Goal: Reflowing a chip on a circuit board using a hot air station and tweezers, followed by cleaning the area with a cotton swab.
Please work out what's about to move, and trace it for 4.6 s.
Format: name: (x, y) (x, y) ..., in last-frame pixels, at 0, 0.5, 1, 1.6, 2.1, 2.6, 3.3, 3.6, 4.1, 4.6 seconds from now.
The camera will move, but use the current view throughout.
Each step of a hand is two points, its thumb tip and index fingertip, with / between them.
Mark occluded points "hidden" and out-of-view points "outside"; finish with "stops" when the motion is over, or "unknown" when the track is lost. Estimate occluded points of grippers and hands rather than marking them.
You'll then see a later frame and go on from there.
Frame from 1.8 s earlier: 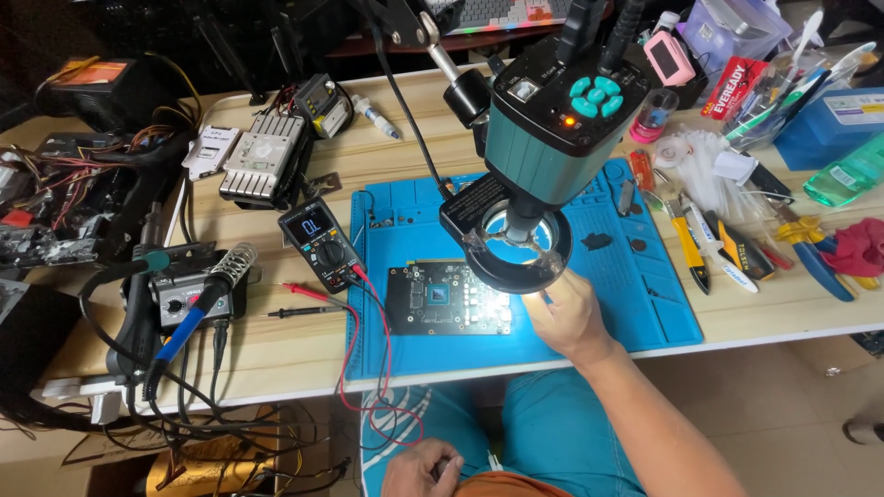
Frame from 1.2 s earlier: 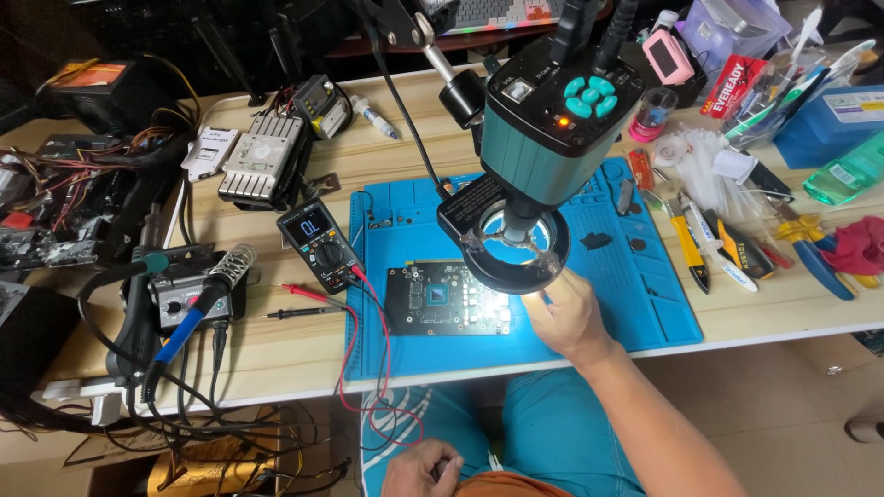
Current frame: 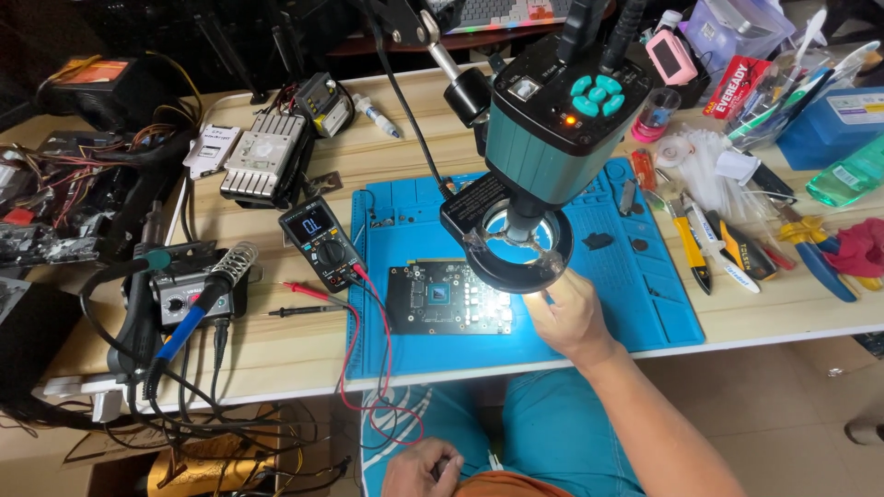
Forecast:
metal tweezers: (547, 295) (545, 295) (546, 295) (550, 295) (550, 295) (555, 294) (557, 293) (553, 291) (621, 236) (594, 189)
left hand: (461, 455)/(457, 465) (461, 455)/(457, 462) (460, 455)/(457, 462) (460, 456)/(457, 462) (468, 457)/(466, 449) (498, 455)/(482, 447) (507, 457)/(488, 452) stops
right hand: (535, 281)/(534, 299) (534, 281)/(534, 299) (534, 281)/(532, 296) (539, 279)/(538, 296) (538, 277)/(541, 299) (543, 275)/(537, 287) (547, 275)/(535, 274) (548, 275)/(556, 298) (612, 239)/(607, 234) (588, 191)/(584, 188)

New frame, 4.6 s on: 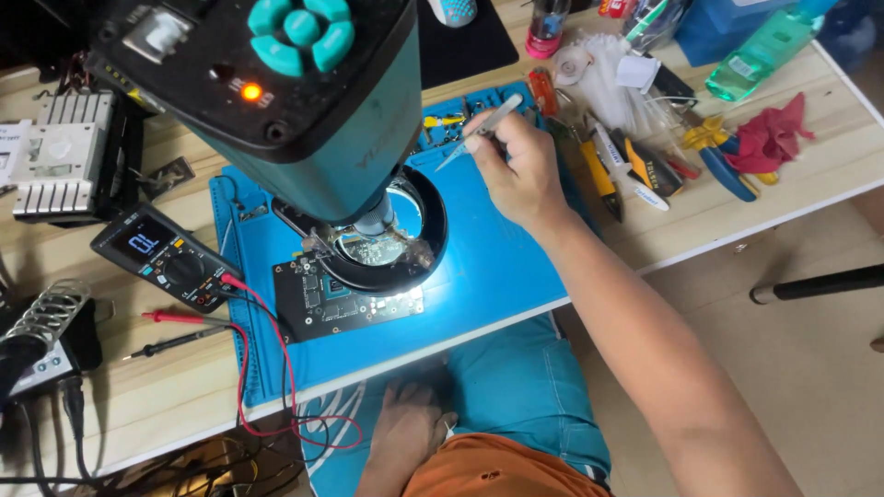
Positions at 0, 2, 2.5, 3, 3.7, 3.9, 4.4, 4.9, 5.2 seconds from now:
metal tweezers: (479, 133) (453, 227) (461, 220) (460, 225) (458, 252) stops
right hand: (472, 137)/(469, 133) (441, 238)/(457, 266) (446, 234)/(465, 264) (441, 236)/(464, 263) (439, 241)/(455, 269) (438, 242)/(455, 272) (440, 242)/(454, 271) (436, 242)/(444, 267) (437, 240)/(442, 264)

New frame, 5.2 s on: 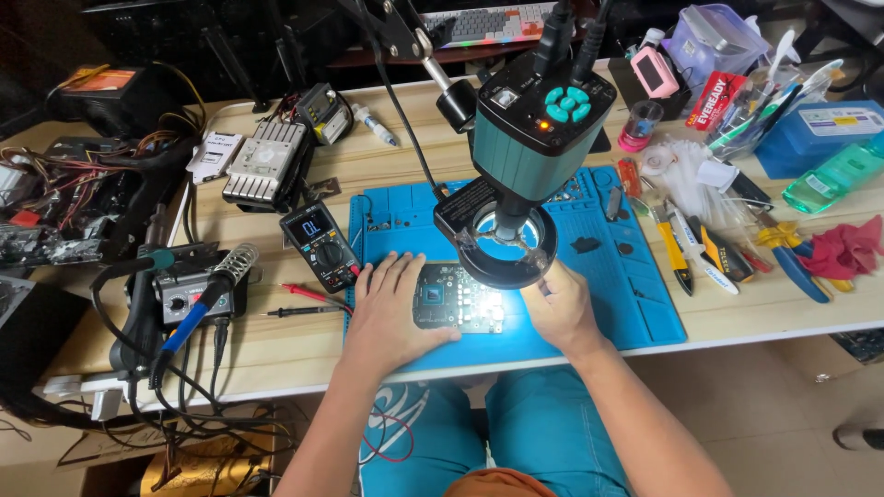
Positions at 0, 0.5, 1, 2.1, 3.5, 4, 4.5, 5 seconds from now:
metal tweezers: (543, 286) (543, 287) (544, 287) (543, 288) (543, 286) (550, 283) (509, 173) (433, 150)
left hand: (462, 338)/(422, 259) (461, 337)/(422, 259) (462, 335)/(422, 259) (462, 335)/(422, 259) (460, 335)/(421, 259) (456, 333)/(417, 257) (443, 312)/(413, 260) (369, 181)/(374, 184)
right hand: (528, 270)/(529, 290) (526, 271)/(527, 290) (527, 270)/(526, 289) (528, 273)/(527, 290) (529, 272)/(528, 290) (537, 267)/(529, 276) (490, 178)/(488, 178) (425, 150)/(429, 155)

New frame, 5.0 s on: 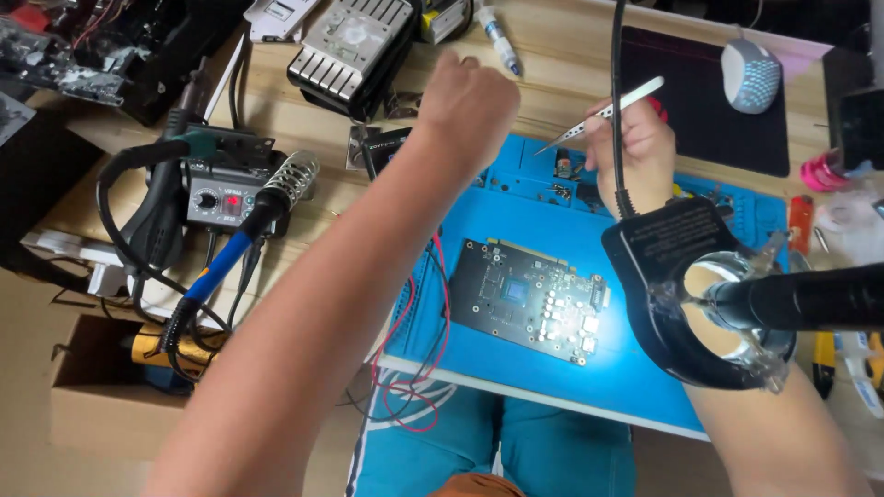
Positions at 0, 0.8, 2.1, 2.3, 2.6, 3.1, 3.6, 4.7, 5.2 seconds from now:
metal tweezers: (601, 116) (551, 118) (528, 129) (544, 122) (615, 124) (796, 328) (766, 346) (761, 336) (761, 334)
left hand: (484, 123)/(487, 128) (460, 128)/(470, 130) (458, 113)/(480, 112) (455, 119)/(477, 117) (446, 120)/(466, 133) (490, 137)/(517, 133) (538, 174)/(551, 175) (546, 350)/(562, 316) (469, 481)/(470, 463)
right hand: (593, 114)/(586, 119) (543, 121)/(539, 117) (522, 133)/(520, 126) (534, 128)/(534, 119) (600, 130)/(606, 123) (778, 326)/(774, 315) (762, 353)/(771, 326) (762, 355)/(770, 347) (862, 401)/(861, 394)

